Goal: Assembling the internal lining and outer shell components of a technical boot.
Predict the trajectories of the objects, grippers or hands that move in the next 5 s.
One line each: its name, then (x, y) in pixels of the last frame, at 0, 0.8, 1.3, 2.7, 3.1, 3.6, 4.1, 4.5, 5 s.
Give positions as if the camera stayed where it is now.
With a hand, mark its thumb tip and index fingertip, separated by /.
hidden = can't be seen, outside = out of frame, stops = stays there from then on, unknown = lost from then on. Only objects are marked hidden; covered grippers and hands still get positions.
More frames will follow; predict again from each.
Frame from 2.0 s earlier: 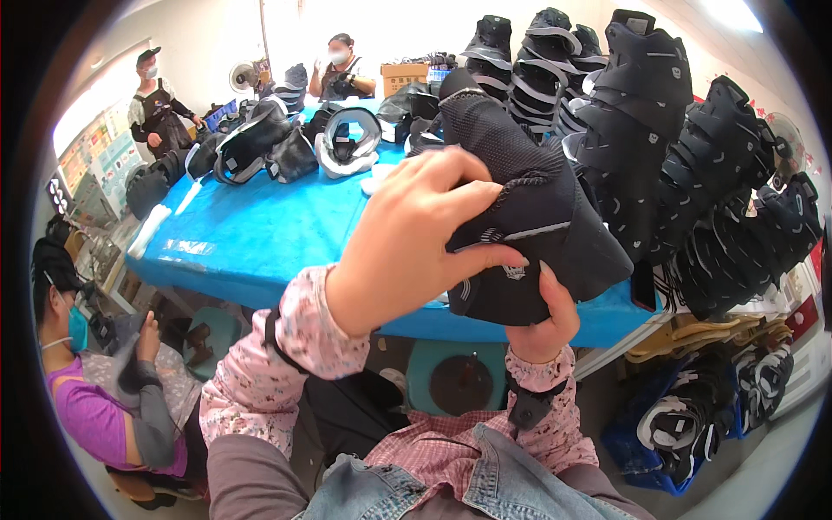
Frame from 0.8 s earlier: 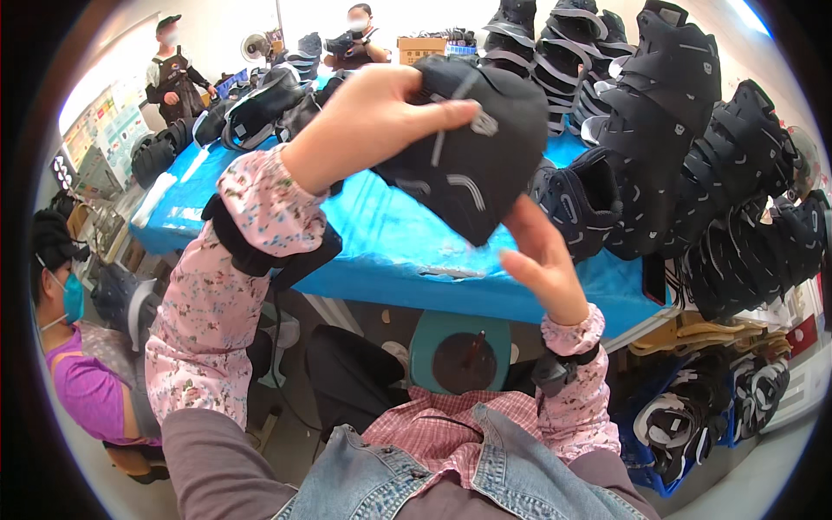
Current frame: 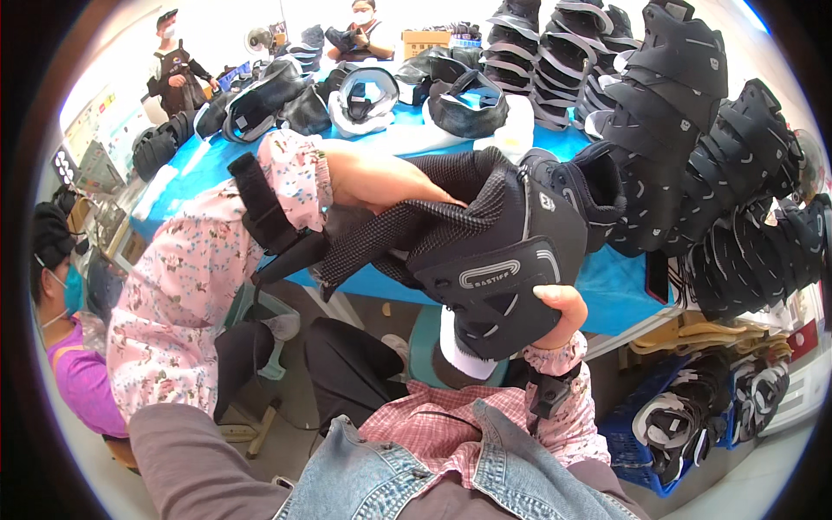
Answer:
black boot upper with mesh lining: (484, 257) (504, 236) (491, 215) (492, 203) (413, 140) (399, 178) (388, 183) (393, 181) (397, 177)
left hand: (448, 205)/(462, 214) (499, 136)/(495, 113) (474, 218)/(476, 173) (486, 248)/(465, 226) (410, 206)/(413, 193) (388, 238)/(401, 209) (395, 220)/(401, 194) (396, 206)/(400, 189) (396, 204)/(403, 191)
right hand: (545, 297)/(532, 285) (568, 312)/(543, 281) (536, 254)/(495, 230) (498, 255)/(495, 219) (467, 228)/(480, 188) (425, 240)/(422, 214) (412, 231)/(422, 211) (415, 215)/(424, 210) (409, 205)/(419, 205)

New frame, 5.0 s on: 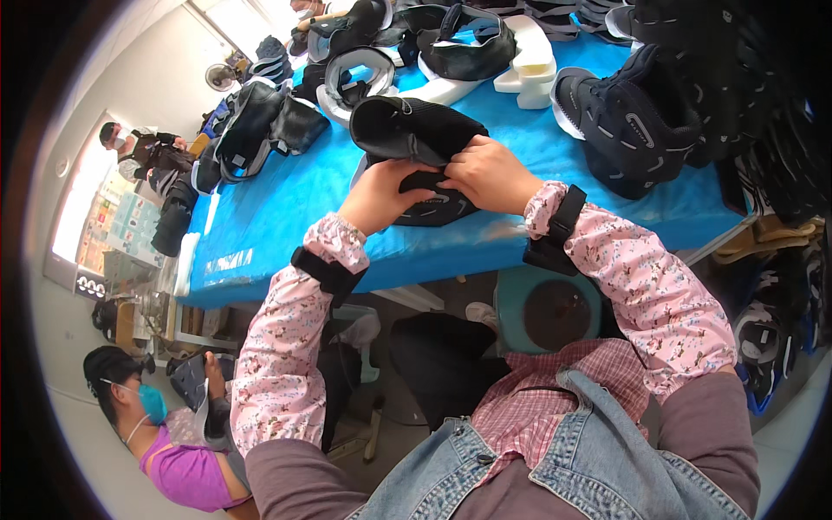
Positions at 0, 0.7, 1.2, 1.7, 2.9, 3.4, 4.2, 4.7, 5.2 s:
black boot upper with mesh lining: (419, 159) (413, 165) (414, 163) (502, 145) (555, 123) (573, 107) (541, 158) (550, 158) (546, 177)
left hand: (430, 189)/(432, 171) (419, 184)/(414, 167) (443, 215)/(440, 189) (434, 195)/(444, 170) (486, 52)/(466, 37) (480, 65)/(438, 55) (540, 246)/(502, 189) (546, 266)/(490, 165) (570, 237)/(501, 161)
right hand: (446, 184)/(456, 180) (429, 196)/(436, 171) (474, 178)/(463, 154) (631, 161)/(566, 153) (669, 184)/(624, 136) (668, 176)/(631, 152) (649, 176)/(607, 168) (642, 185)/(593, 160) (708, 209)/(617, 139)

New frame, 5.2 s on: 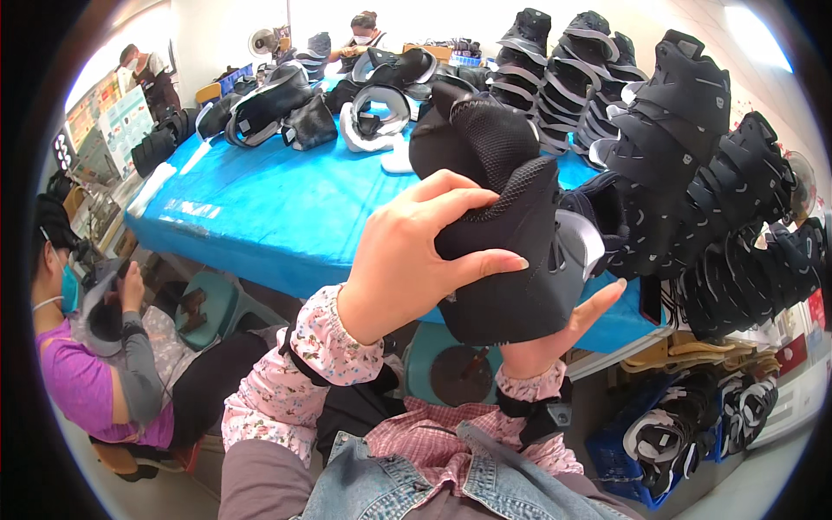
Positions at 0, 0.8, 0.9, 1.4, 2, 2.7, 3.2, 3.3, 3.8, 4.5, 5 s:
black boot upper with mesh lining: (507, 227) (507, 201) (508, 216) (531, 221) (520, 198) (476, 201) (391, 161) (398, 174) (401, 207) (401, 211) (384, 224)
left hand: (514, 260)/(487, 202) (499, 113)/(502, 102) (531, 123)/(526, 115) (503, 129)/(481, 112) (497, 254)/(478, 201) (454, 267)/(438, 225) (390, 210)/(377, 188) (385, 222)/(377, 202) (390, 241)/(389, 220) (365, 239)/(375, 212) (353, 269)/(362, 239)
right hand: (618, 285)/(561, 222) (567, 295)/(544, 256) (571, 298)/(545, 265) (562, 298)/(554, 287) (550, 275)/(525, 259) (482, 262)/(482, 224) (444, 285)/(436, 277) (439, 280)/(439, 260) (414, 245)/(404, 219) (411, 251)/(404, 229) (398, 278)/(394, 257)

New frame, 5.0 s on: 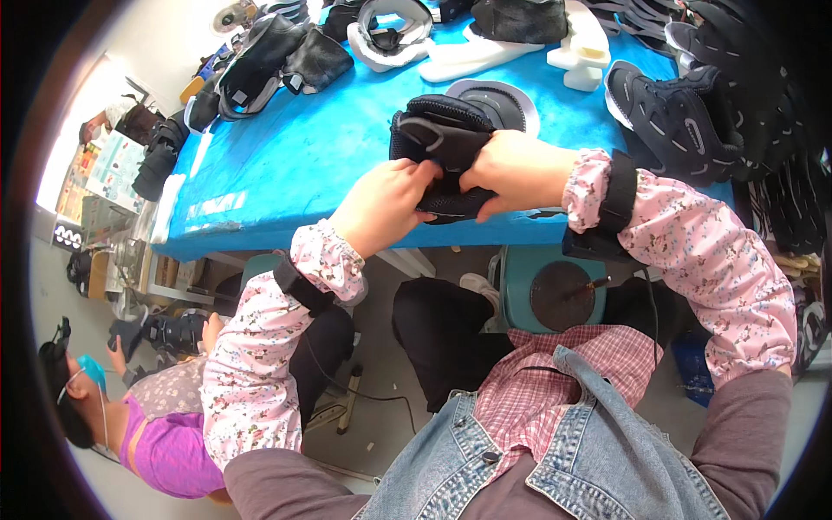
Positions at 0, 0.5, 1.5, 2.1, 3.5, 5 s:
black boot upper with mesh lining: (455, 149) (455, 151) (462, 141) (525, 140) (563, 214) (476, 165)
left hand: (431, 214)/(432, 176) (437, 207)/(434, 176) (463, 194)/(455, 170) (523, 132)/(507, 119) (502, 292)/(488, 203) (484, 214)/(469, 198)
right hand: (490, 213)/(477, 187) (481, 201)/(489, 182) (475, 187)/(478, 162) (481, 65)/(526, 75) outside/(635, 103) (547, 133)/(521, 120)

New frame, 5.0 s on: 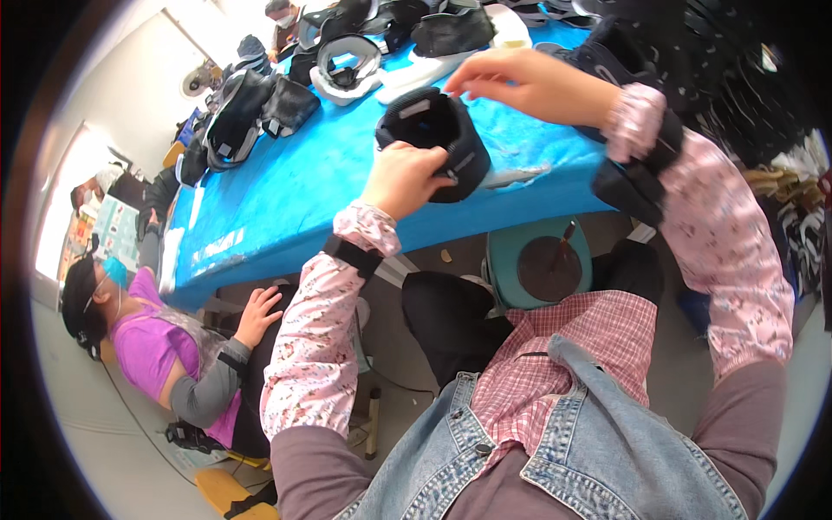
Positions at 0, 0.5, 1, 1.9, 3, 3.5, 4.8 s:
black boot upper with mesh lining: (433, 140) (449, 260) (487, 282) (527, 306) (524, 388) (533, 392) (546, 402)
left hand: (449, 179)/(433, 167) (262, 252)/(299, 237) (358, 264)/(376, 264) (417, 243)/(433, 242) (472, 237)/(504, 258) (482, 260)/(515, 275) (418, 320)/(458, 313)
right hand: (467, 88)/(449, 86) (568, 312)/(575, 291) (588, 298)/(570, 272) (560, 268)/(570, 257) (568, 273)/(573, 257) (552, 267)/(567, 256) (566, 291)/(583, 273)

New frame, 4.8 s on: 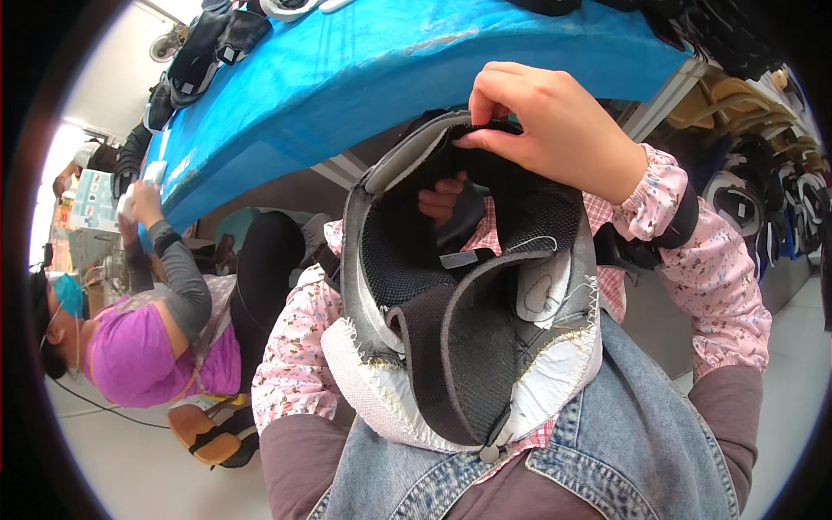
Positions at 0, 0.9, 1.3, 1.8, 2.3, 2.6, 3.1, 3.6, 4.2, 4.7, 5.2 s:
black boot upper with mesh lining: (465, 279) (462, 282) (461, 285) (458, 291) (437, 223) (446, 258) (452, 269) (443, 277) (451, 263) stops
left hand: (310, 185)/(347, 170) (310, 186)/(346, 170) (364, 154)/(405, 152) (440, 169)/(471, 182) (443, 137)/(453, 129) (468, 196)/(478, 170) (475, 207)/(486, 192) (496, 267)/(487, 249) (479, 229)/(477, 195) (492, 204)/(485, 188) (493, 207)/(484, 191)
right hand: (477, 137)/(494, 112) (464, 138)/(481, 114) (478, 152)/(462, 116) (482, 165)/(480, 144) (520, 210)/(541, 205) (521, 238)/(542, 234) (521, 253)/(533, 253) (516, 252)/(526, 251) (510, 245)/(529, 260) (513, 245)/(531, 261) (505, 233)/(516, 220)

